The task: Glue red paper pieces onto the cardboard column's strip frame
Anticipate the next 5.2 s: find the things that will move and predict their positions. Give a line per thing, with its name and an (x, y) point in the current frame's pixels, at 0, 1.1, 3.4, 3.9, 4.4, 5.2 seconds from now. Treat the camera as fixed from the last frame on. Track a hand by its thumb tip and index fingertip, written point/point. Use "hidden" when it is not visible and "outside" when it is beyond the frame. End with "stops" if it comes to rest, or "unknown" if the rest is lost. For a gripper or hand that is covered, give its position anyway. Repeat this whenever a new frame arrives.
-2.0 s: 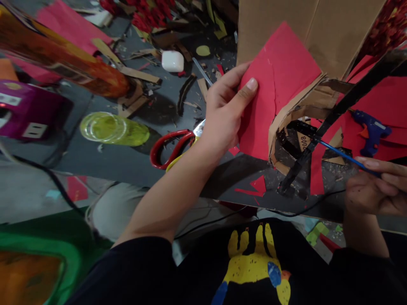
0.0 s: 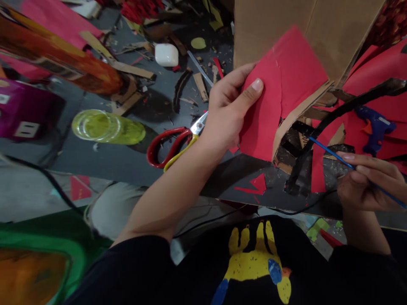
cardboard strip frame with red paper: (295, 102) (293, 100) (289, 90) (293, 94) (294, 96) (292, 92)
blue paintbrush: hidden (351, 158) (349, 169) hidden hidden (341, 173)
left hand: (261, 89)/(270, 62) (273, 83)/(273, 63) (263, 79)/(263, 54) (257, 93)/(263, 54) (260, 93)/(267, 55) (256, 87)/(261, 53)

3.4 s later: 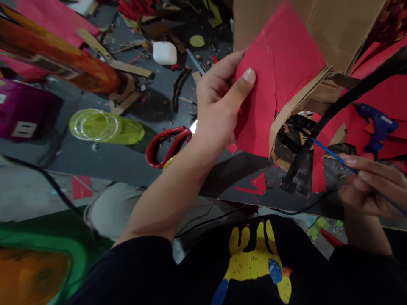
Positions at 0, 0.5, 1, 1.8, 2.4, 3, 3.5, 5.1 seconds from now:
blue paintbrush: (351, 169) hidden hidden (343, 173) (343, 172) (341, 166) (337, 171) (337, 166)
left hand: (263, 77)/(263, 51) (257, 91)/(263, 51) (260, 92)/(267, 51) (256, 85)/(261, 49) (256, 81)/(259, 47) (253, 85)/(255, 44) (255, 80)/(259, 45) (253, 79)/(257, 45)

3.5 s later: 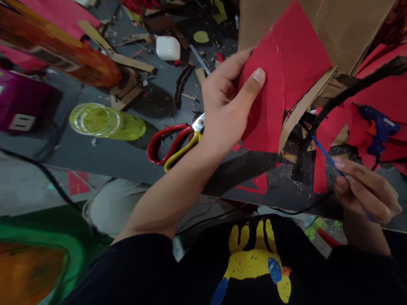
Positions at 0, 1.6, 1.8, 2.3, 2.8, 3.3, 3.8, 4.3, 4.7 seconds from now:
cardboard strip frame with red paper: (298, 87) (296, 85) (296, 85) (296, 86) (298, 89) (300, 92) (298, 90) (302, 96) (299, 94)
blue paintbrush: (340, 172) (340, 167) (341, 167) (343, 165) (363, 151) stops
left hand: (263, 79)/(268, 44) (261, 78)/(265, 44) (259, 77)/(265, 44) (259, 83)/(262, 44) (261, 83)/(265, 48) (263, 90)/(269, 50) (261, 85)/(266, 48) (267, 93)/(274, 50) (265, 90)/(272, 51)
right hand: (334, 174)/(336, 191) (330, 169)/(337, 177) (331, 170)/(335, 180) (336, 168)/(340, 178) (377, 160)/(377, 170) (360, 155)/(369, 169) (372, 157)/(376, 175) (366, 159)/(371, 173) (372, 159)/(375, 177)

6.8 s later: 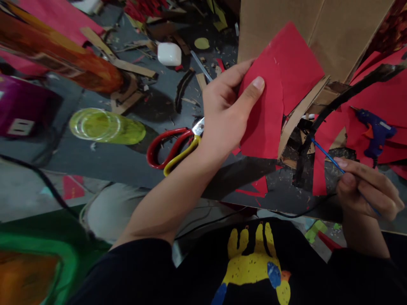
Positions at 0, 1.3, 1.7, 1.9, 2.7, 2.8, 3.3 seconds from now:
blue paintbrush: (341, 170) (351, 167) (352, 168) (353, 165) (354, 164) (353, 165) (354, 168)
right hand: (331, 172)/(346, 185) (349, 173)/(362, 191) (362, 176)/(360, 186) (360, 167)/(362, 181) (369, 168)/(370, 189) (368, 171)/(369, 191) (353, 171)/(359, 185)

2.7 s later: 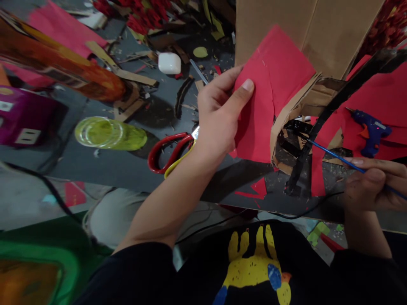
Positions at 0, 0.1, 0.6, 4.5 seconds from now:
cardboard strip frame with red paper: (286, 98) (286, 98) (288, 100) (292, 107)
left hand: (253, 91)/(258, 63) (252, 90)/(259, 63) (256, 94)/(261, 64) (263, 93)/(266, 69)
right hand: (363, 167)/(365, 187) (362, 170)/(364, 189) (348, 170)/(355, 183) (355, 171)/(376, 167)

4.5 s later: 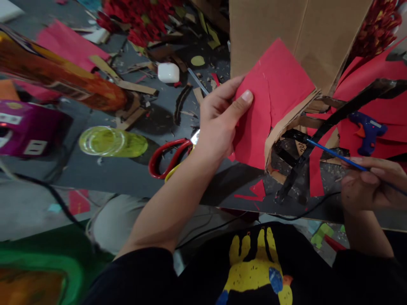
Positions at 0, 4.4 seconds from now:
left hand: (255, 98)/(257, 74) (249, 96)/(250, 69)

